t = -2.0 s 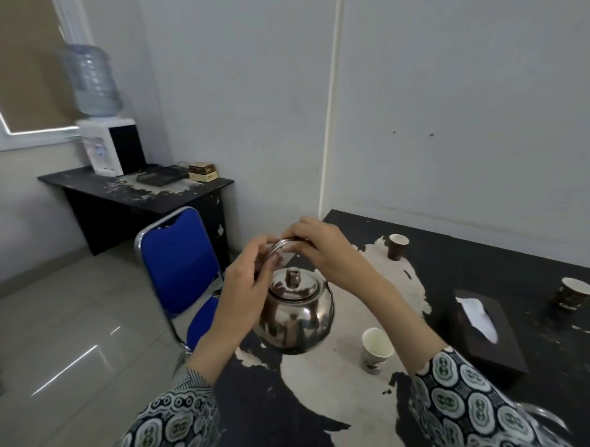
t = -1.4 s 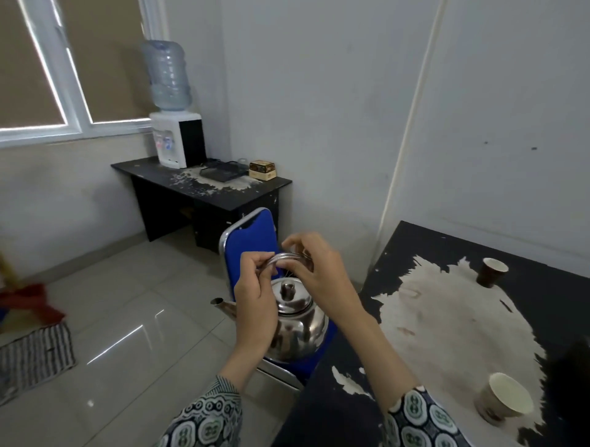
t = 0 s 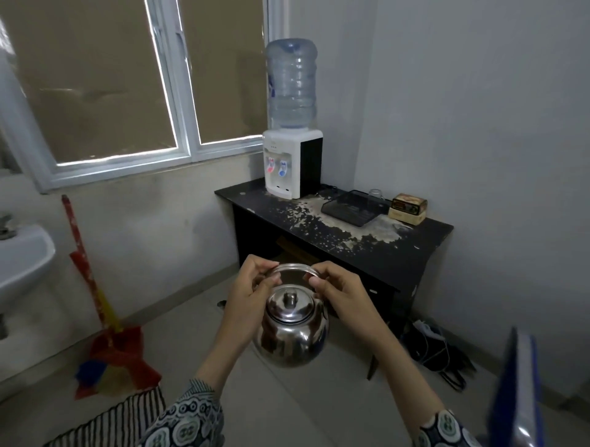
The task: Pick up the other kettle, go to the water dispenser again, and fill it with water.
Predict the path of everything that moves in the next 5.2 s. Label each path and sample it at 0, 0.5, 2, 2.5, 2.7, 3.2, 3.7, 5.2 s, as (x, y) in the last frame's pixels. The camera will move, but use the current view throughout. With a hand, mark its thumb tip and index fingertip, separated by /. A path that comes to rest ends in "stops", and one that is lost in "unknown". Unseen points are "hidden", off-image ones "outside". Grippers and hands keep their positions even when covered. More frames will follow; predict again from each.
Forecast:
stainless steel kettle: (291, 325) (264, 225) (284, 189) stops
round steel kettle lid: (290, 303) (263, 209) (284, 184) (286, 192) (286, 190) (285, 190) (286, 190) (297, 183)
left hand: (278, 273)/(280, 269) (258, 198)/(258, 192) (281, 183)/(282, 182) (284, 186)/(287, 190) (285, 185)/(284, 186) (288, 193)/(285, 188) stops
right hand: (310, 279)/(300, 279) (276, 200)/(272, 200) (289, 186)/(288, 183) (294, 189)/(293, 188) (293, 187)/(294, 190) (285, 190)/(285, 193) (285, 191)/(285, 191) (300, 183)/(298, 184)

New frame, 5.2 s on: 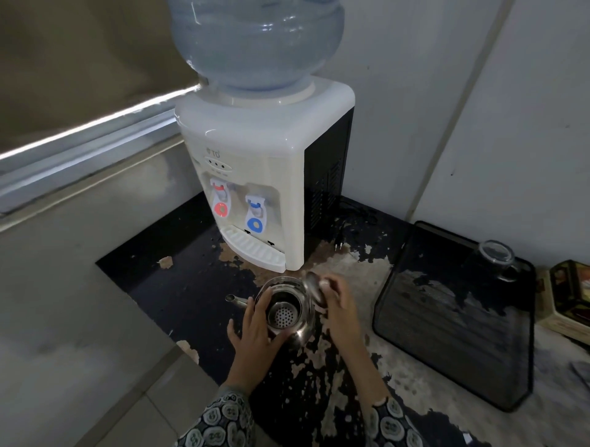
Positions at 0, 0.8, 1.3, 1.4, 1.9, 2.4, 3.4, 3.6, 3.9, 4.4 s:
stainless steel kettle: (286, 315) (284, 317) (277, 313) (274, 311) (235, 300) (204, 281) (218, 237) (214, 231) (214, 224) (206, 216)
round steel kettle lid: (315, 289) hidden hidden hidden hidden (331, 325) stops
left hand: (292, 323)/(272, 289) (290, 338)/(263, 294) (275, 338)/(260, 288) (276, 341)/(258, 289) (210, 306)/(219, 276) (200, 293)/(200, 254) (215, 255)/(205, 215) (221, 254)/(201, 206) (219, 245)/(207, 207) (214, 235)/(208, 196)
right hand: (321, 284)/(315, 281) (282, 287)/(278, 277) (289, 288)/(280, 271) (285, 288)/(276, 269) (248, 290)/(258, 284) (212, 279)/(238, 294) (239, 231)/(258, 236) (231, 223)/(256, 230) (232, 227)/(240, 240) (219, 208)/(222, 220)

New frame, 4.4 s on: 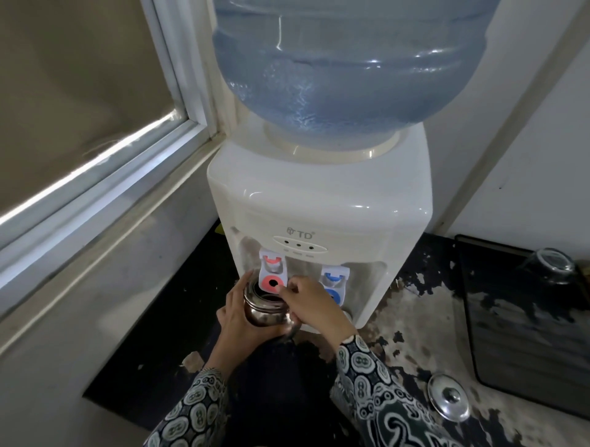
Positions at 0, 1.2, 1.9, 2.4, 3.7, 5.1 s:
right hand: (275, 286)/(285, 302) (294, 309)/(297, 294) (298, 314)/(294, 286) (304, 314)/(300, 289) (309, 315)/(300, 290) (283, 283)/(274, 266)

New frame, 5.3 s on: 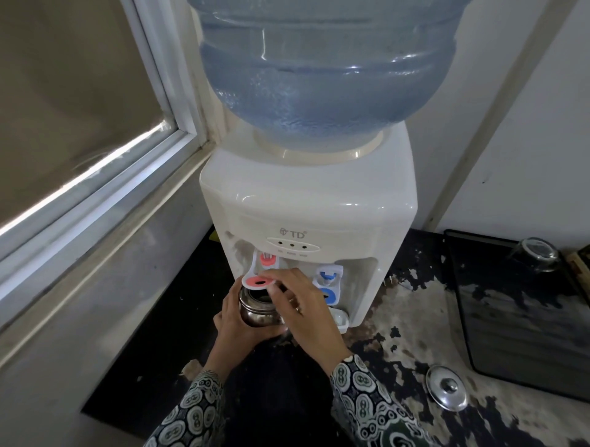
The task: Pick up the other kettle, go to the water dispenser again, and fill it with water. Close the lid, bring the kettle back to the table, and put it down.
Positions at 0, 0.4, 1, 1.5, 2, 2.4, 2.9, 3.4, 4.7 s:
stainless steel kettle: (261, 307) (259, 309) (267, 306) (266, 311) (273, 336) (316, 372) (340, 379) (341, 380) (325, 384)
round steel kettle lid: (447, 387) (447, 387) (447, 387) (447, 387) (447, 387) (447, 387) (447, 387) (429, 379) (330, 369)
left hand: (288, 328)/(251, 277) (286, 332)/(250, 274) (287, 334)/(251, 273) (289, 336)/(250, 279) (298, 381)/(259, 321) (338, 421)/(307, 367) (362, 429)/(326, 371) (361, 430)/(327, 369) (343, 427)/(317, 372)
right hand: (268, 286)/(255, 274) (273, 294)/(268, 288) (301, 319)/(305, 311) (311, 296)/(310, 292) (323, 329)/(321, 330) (365, 369)/(363, 370) (414, 368)/(412, 362) (442, 380)/(437, 369) (335, 371)/(329, 361)

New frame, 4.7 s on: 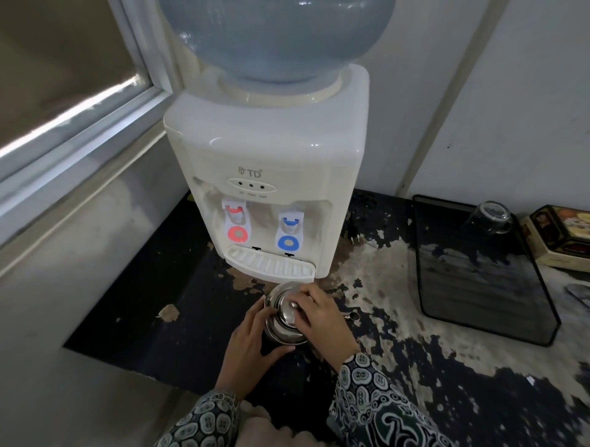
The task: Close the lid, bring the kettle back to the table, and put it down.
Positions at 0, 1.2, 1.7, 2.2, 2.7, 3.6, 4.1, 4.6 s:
stainless steel kettle: (285, 316) (289, 315) (296, 321) (318, 328) (431, 398) hidden hidden hidden
round steel kettle lid: (292, 308) (293, 309) (295, 309) (313, 315) (411, 364) outside hidden hidden
left hand: (297, 349)/(278, 307) (294, 346)/(278, 303) (301, 304)/(286, 303) (323, 300)/(310, 309) (445, 360)/(430, 367) unknown
right hand: (294, 305)/(290, 298) (293, 311)/(295, 288) (298, 294)/(297, 292) (328, 302)/(330, 305) (443, 350)/(454, 369) unknown

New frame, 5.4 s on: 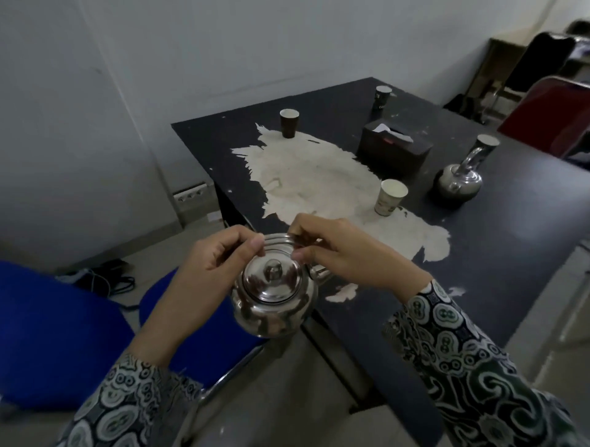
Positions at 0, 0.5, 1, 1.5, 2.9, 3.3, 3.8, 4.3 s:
stainless steel kettle: (275, 294) (405, 264) (461, 264) (508, 256) (478, 100) (421, 80) (359, 99) (348, 112)
round steel kettle lid: (273, 276) (402, 251) (456, 253) hidden (477, 89) (421, 70) (359, 93) (346, 105)
left hand: (267, 237)/(266, 264) (402, 204)/(380, 239) (446, 203)/(438, 207) (492, 227)/(489, 219) (459, 82)/(464, 76) (398, 83)/(392, 76) (363, 157)/(336, 149) (362, 160)/(333, 151)
right hand: (292, 250)/(296, 248) (404, 228)/(410, 235) (445, 231)/(444, 233) (513, 214)/(502, 222) (475, 65)/(474, 71) (420, 49)/(418, 55) (357, 78)/(354, 80) (345, 92)/(339, 94)

